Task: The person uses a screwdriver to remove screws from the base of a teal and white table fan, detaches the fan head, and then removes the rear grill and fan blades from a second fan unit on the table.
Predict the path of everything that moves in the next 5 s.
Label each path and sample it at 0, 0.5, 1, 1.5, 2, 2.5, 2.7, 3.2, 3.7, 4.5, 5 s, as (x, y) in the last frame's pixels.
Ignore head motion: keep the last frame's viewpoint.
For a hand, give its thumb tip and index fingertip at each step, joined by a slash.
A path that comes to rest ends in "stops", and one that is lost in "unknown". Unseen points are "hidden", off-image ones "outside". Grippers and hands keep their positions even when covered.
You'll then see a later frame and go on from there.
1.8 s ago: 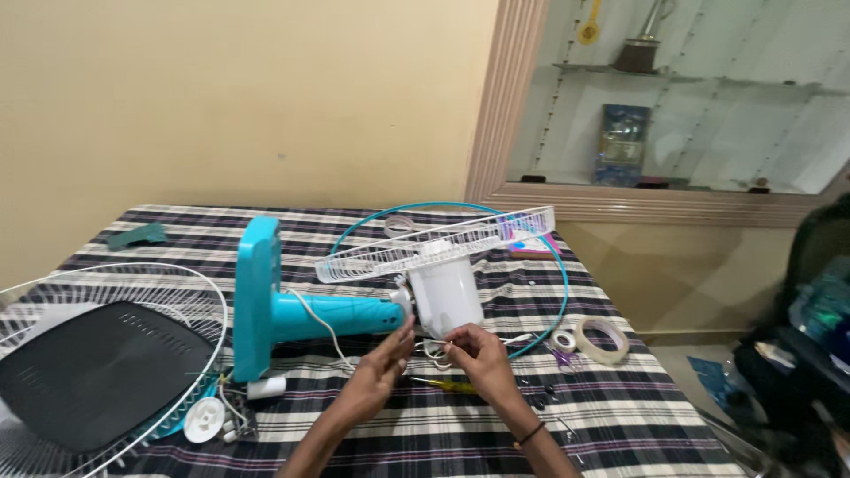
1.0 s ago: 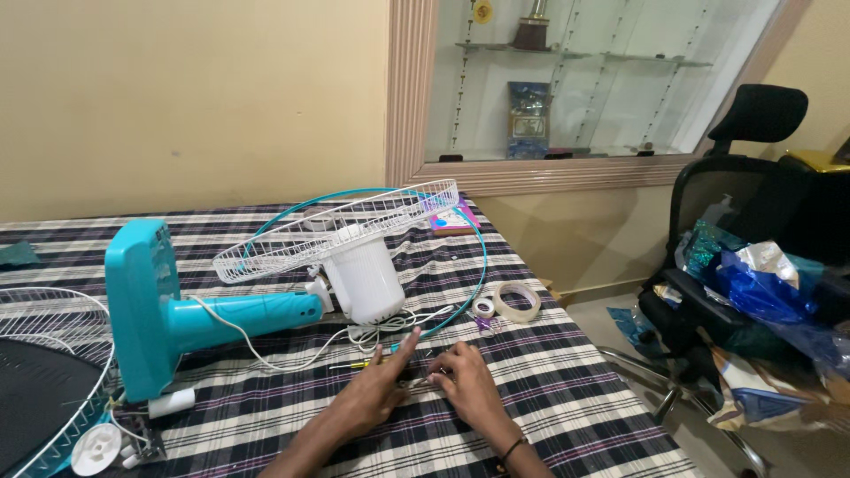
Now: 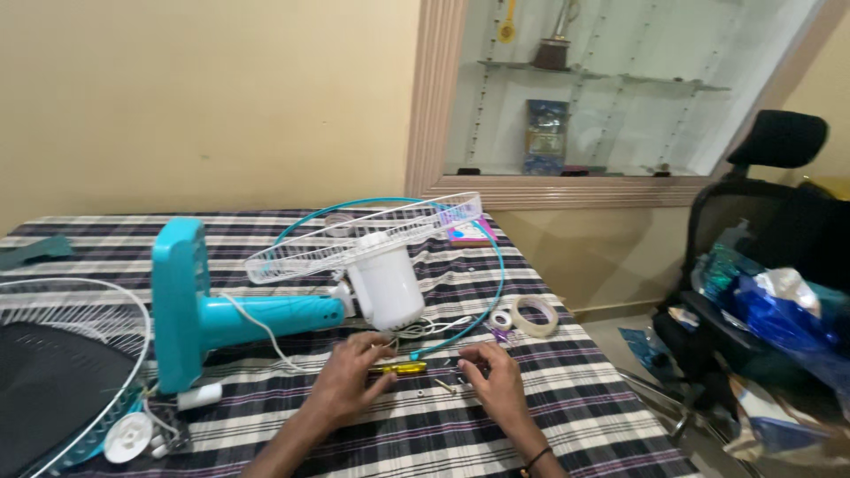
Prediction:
teal fan base and stand: (212, 319) (205, 324) (209, 322) (195, 321) (180, 318) (179, 305) (183, 297) (200, 292) (204, 294) (213, 292) (219, 296)
left hand: (392, 380)/(389, 356) (305, 346)/(301, 289) (297, 327)/(311, 289) (299, 337)/(298, 290) (293, 325)/(290, 276) (289, 321)/(296, 271) (291, 318)/(302, 267) (293, 329)/(308, 285) (292, 333)/(312, 287) (279, 321)/(312, 292) (320, 343)/(311, 296)
right hand: (461, 362)/(463, 352) (380, 324)/(419, 272) (364, 302)/(417, 252) (372, 293)/(420, 257) (378, 290)/(424, 259) (379, 294)/(421, 255) (380, 295)/(416, 254) (382, 298)/(412, 248) stops

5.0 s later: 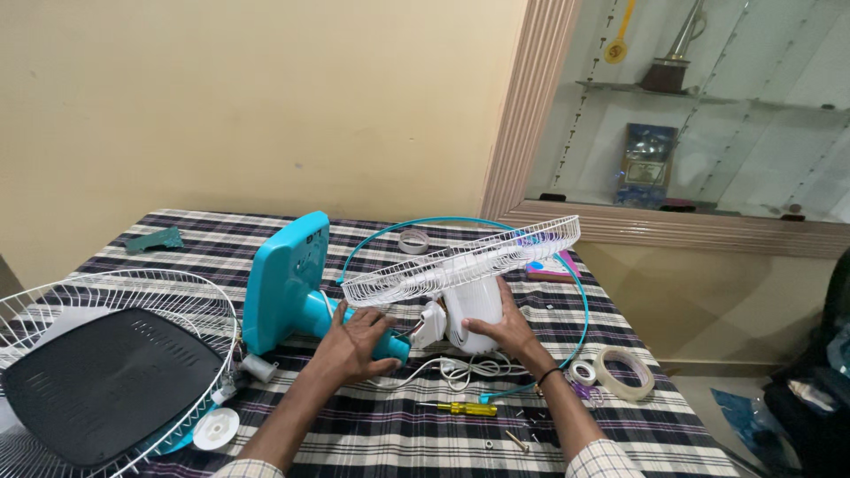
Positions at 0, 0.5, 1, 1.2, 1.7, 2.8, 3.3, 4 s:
teal fan base and stand: (308, 305) (310, 307) (305, 303) (301, 303) (298, 303) (298, 299) (308, 282) (308, 282)
left hand: (395, 366)/(391, 316) (435, 329)/(422, 314) (426, 314)/(421, 304) (423, 315)/(420, 303) (415, 317)/(415, 301) (410, 344)/(400, 299) (470, 364)/(424, 318) (454, 354)/(429, 304)
right hand: (464, 326)/(499, 275) (465, 344)/(505, 298) (453, 344)/(508, 319) (458, 341)/(511, 322) (457, 342)/(493, 313) (529, 286)/(599, 240) (540, 298)/(595, 287) (538, 270)/(596, 231)

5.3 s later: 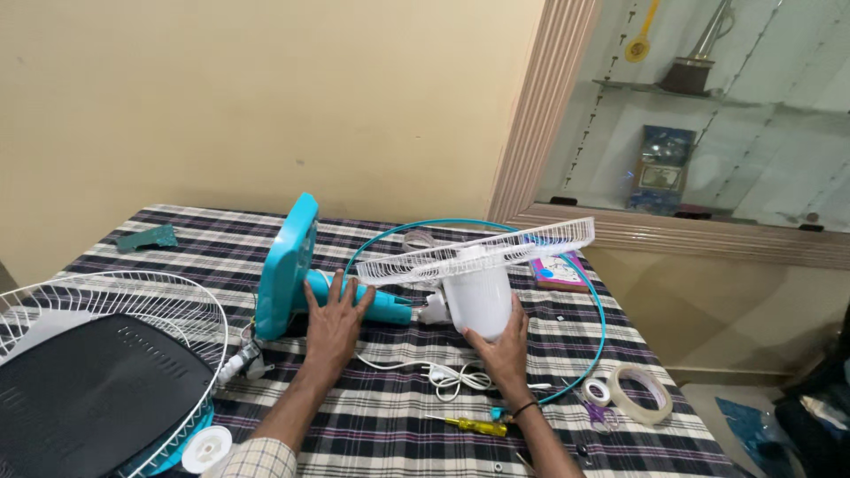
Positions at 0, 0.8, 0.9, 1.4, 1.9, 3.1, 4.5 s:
teal fan base and stand: (308, 285) (306, 293) (306, 293) (306, 293) (311, 291) (321, 267) (326, 277)
left hand: (353, 316)/(374, 283) (354, 364)/(344, 350) (355, 385)/(346, 361) (361, 390)/(344, 339) (293, 336)/(241, 312) (295, 298)/(257, 280) (364, 360)/(363, 354)
right hand: (464, 331)/(517, 292) (479, 364)/(511, 325) (472, 389)/(497, 345) (431, 450)/(439, 414) (468, 340)/(527, 304) (471, 325)/(526, 292) (456, 390)/(456, 384)

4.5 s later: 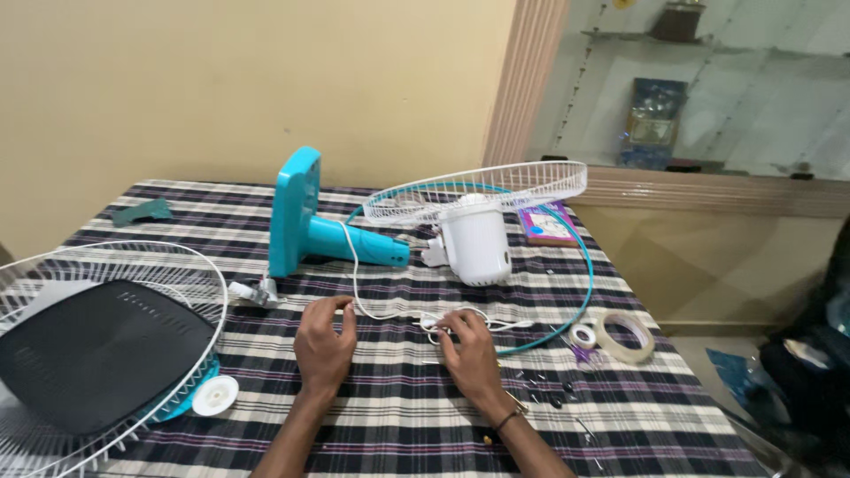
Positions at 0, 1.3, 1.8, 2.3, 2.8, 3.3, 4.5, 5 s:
black base cover plate: (104, 353) (104, 353) (107, 356) (96, 356) (130, 350) (141, 352) (113, 337) (237, 314)
round white wire fan grille: (77, 355) (77, 355) (77, 355) (9, 388) (58, 377) (103, 366) stops
left hand: (350, 307)/(349, 302) (293, 307)/(281, 293) (223, 365)/(197, 354) (196, 365)/(200, 362) (215, 376)/(221, 376) (213, 352)/(196, 356) (30, 390)/(2, 371) (157, 338)/(137, 308)
right hand: (440, 332)/(440, 326) (397, 351)/(404, 317) (340, 368)/(343, 338) (354, 365)/(357, 337) (356, 361)/(361, 336) (323, 362)/(326, 335) (206, 329)/(221, 295) (305, 299)/(307, 282)

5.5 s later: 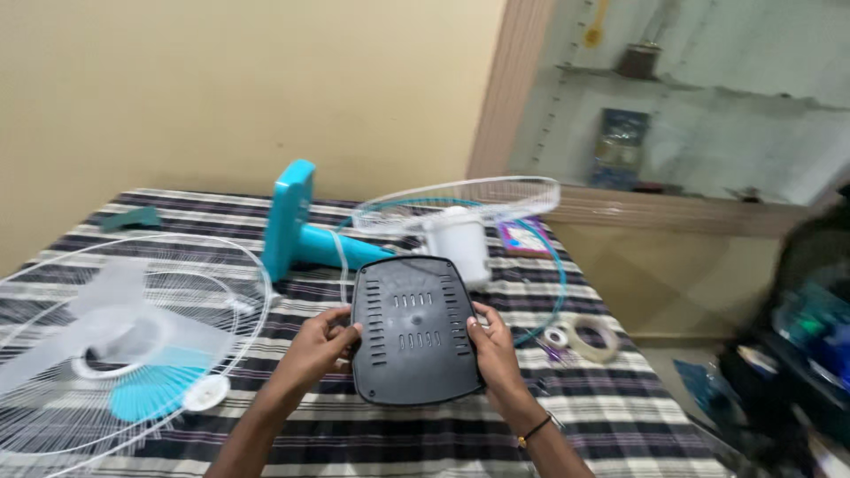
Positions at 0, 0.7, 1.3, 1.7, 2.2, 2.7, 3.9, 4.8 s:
black base cover plate: (414, 329) (557, 353) (547, 338) (540, 323) (531, 317) (493, 294) stops
translucent three-blade fan propeller: (113, 325) (113, 325) (113, 325) (113, 325) (113, 325) (113, 325) (107, 325) (149, 252)
left hand: (362, 326)/(362, 312) (479, 353)/(474, 336) (467, 347)/(462, 319) (465, 343)/(460, 312) (473, 352)/(470, 316) (410, 318)/(400, 282) (159, 377)/(121, 361) (197, 423)/(165, 380)
right hand: (469, 316)/(461, 303) (582, 364)/(576, 352) (581, 353)/(584, 346) (565, 336)/(575, 332) (544, 341)/(563, 330) (433, 316)/(450, 290) (196, 341)/(196, 312) (235, 286)/(228, 287)

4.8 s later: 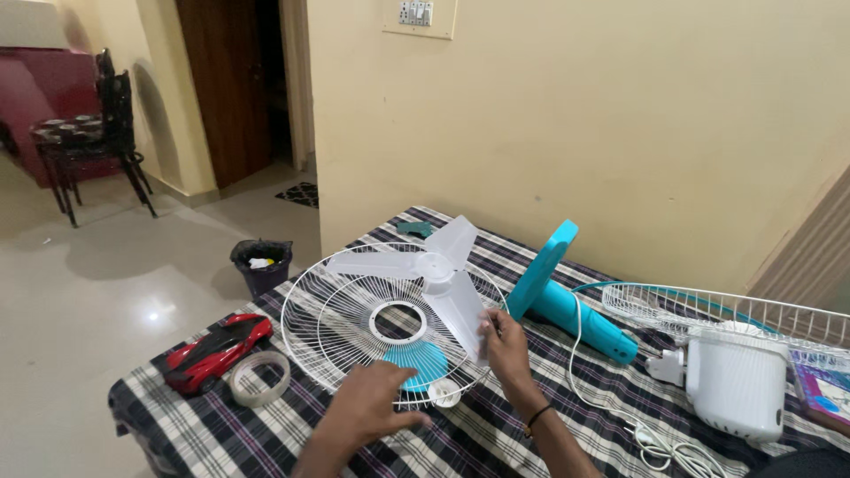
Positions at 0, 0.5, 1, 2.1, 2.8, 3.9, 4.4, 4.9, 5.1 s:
round white wire fan grille: (397, 323) (389, 316) (325, 259) (362, 256) (394, 285) (497, 297) (682, 388) (770, 472) (746, 453)
translucent three-blade fan propeller: (436, 267) (456, 256) (481, 261) (452, 308) (444, 313) stops
teal round grille cap: (414, 365) (414, 365) (414, 365) (414, 365) (406, 366) (542, 368) (636, 472) outside outside
left hand: (426, 426)/(414, 374) (393, 386)/(406, 376) (339, 331)/(348, 313) (364, 345)/(379, 327) (394, 374)/(404, 360) (465, 399)/(485, 400) outside outside outside
right hand: (485, 320)/(478, 317) (501, 320)/(493, 316) (520, 334)/(511, 327) (495, 345)/(498, 335) (406, 395)/(423, 388) (574, 400)/(559, 387) outside outside outside

